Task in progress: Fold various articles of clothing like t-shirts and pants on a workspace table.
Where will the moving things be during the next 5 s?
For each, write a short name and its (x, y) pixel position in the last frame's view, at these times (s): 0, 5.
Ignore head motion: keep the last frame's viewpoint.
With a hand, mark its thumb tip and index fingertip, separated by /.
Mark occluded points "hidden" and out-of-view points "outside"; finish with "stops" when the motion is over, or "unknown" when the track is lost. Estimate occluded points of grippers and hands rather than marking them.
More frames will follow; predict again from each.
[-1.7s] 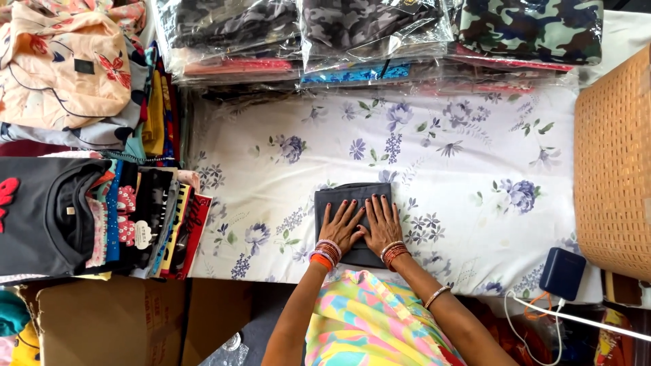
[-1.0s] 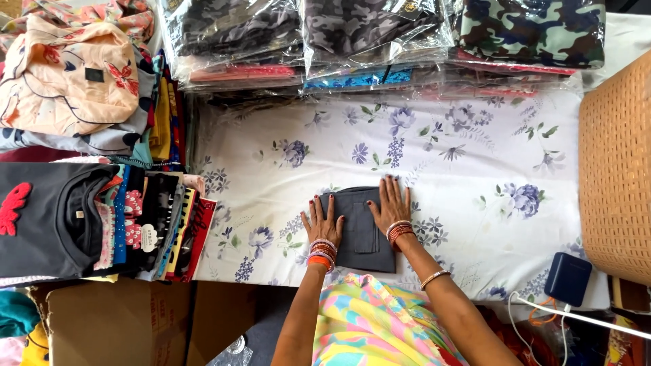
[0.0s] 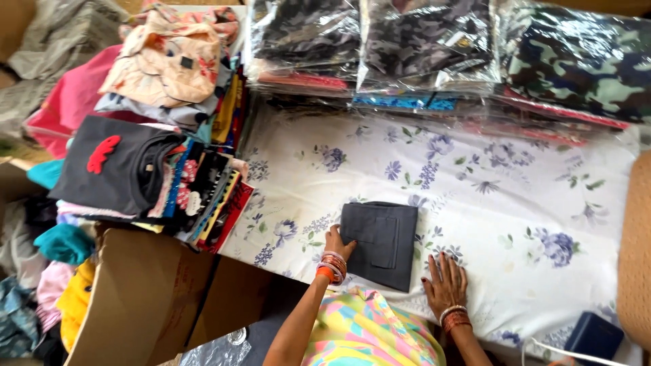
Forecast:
left hand: (354, 242)/(336, 225) (295, 190)/(300, 188)
right hand: (424, 277)/(432, 255) (407, 256)/(436, 237)

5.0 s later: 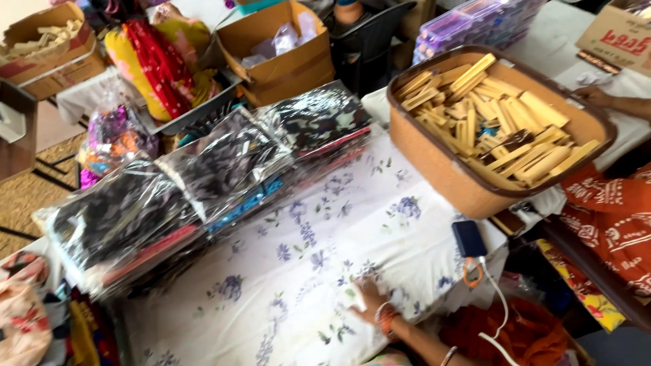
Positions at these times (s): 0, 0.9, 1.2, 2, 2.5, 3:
navy blue t-shirt: hidden (340, 284) (335, 292) (321, 304) (337, 307) (315, 255)
left hand: (223, 358)/(226, 351) (252, 278)/(254, 272) (262, 317)/(246, 299) (286, 336)/(268, 311) outside/(327, 342) (323, 314)/(304, 259)
right hand: (349, 309)/(351, 276) (403, 285)/(396, 287) (416, 312)/(425, 309) (321, 323)/(309, 311) (343, 256)/(332, 236) (330, 262)/(308, 216)

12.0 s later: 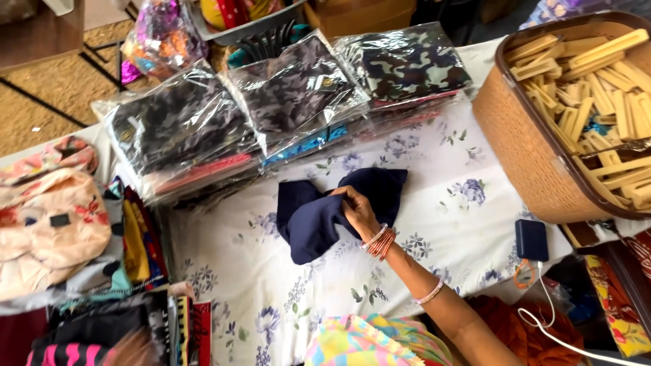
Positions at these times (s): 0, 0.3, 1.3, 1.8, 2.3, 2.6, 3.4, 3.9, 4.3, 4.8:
navy blue t-shirt: (336, 208) (329, 213) (317, 204) (340, 207) (349, 238) stops
pink and black striped top: hidden outside outside outside outside outside outside outside (94, 363) (93, 363)
right hand: (337, 199)/(332, 197) (318, 225)/(324, 219) (363, 156)/(360, 152) unknown

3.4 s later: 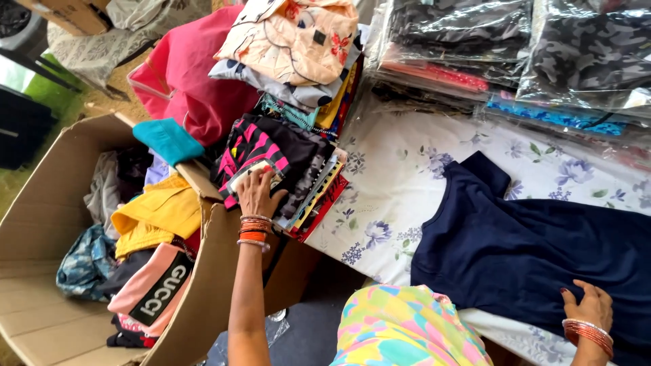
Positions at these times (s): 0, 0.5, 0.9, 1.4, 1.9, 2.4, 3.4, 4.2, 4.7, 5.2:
navy blue t-shirt: (529, 254) (529, 254) (529, 254) (529, 254) (529, 254) (529, 254) (529, 254) (529, 254) (533, 275) (523, 284)
pink and black striped top: (264, 158) (273, 166) (278, 169) (278, 169) (274, 168) (277, 167) (268, 169) stops
left hand: (282, 190)/(270, 173) (309, 167)/(303, 162) (244, 163)/(220, 158) (235, 176)/(227, 171) (246, 165)/(220, 166) (246, 161)/(228, 163) (285, 139)/(265, 125) (421, 256)/(402, 229) (399, 259)/(400, 259) (405, 263)/(403, 261)
right hand: (563, 289)/(577, 283) (560, 292)/(579, 283) (554, 292)/(574, 281) (560, 292)/(583, 283) (553, 292)/(574, 280) (555, 297)/(576, 289) (563, 291)/(586, 280) (594, 326)/(620, 319) (630, 365)/outside outside

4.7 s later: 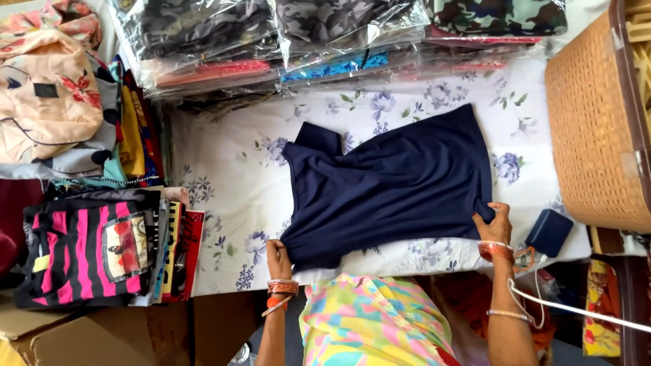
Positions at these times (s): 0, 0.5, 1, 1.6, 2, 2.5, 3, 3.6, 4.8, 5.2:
navy blue t-shirt: (387, 191) (383, 203) (396, 196) (385, 182) (383, 170) (377, 163) (377, 163) (377, 163) (373, 173) (370, 176)
left hand: (283, 246)/(282, 246) (286, 248)/(284, 246) (312, 143)/(288, 123) (271, 109)/(265, 107) (270, 105)/(264, 106) (341, 146)/(324, 125) (285, 135)/(266, 122) (306, 195)/(284, 180) (284, 241)/(270, 241) (286, 248)/(274, 248)
right hand: (473, 216)/(491, 204) (483, 208)/(495, 198) (474, 131)/(483, 114) (469, 108)/(474, 104) (463, 94)/(467, 87) (378, 152)/(378, 126) (447, 104)/(456, 85) (443, 169)/(457, 149) (475, 205)/(485, 204) (473, 209)/(485, 205)

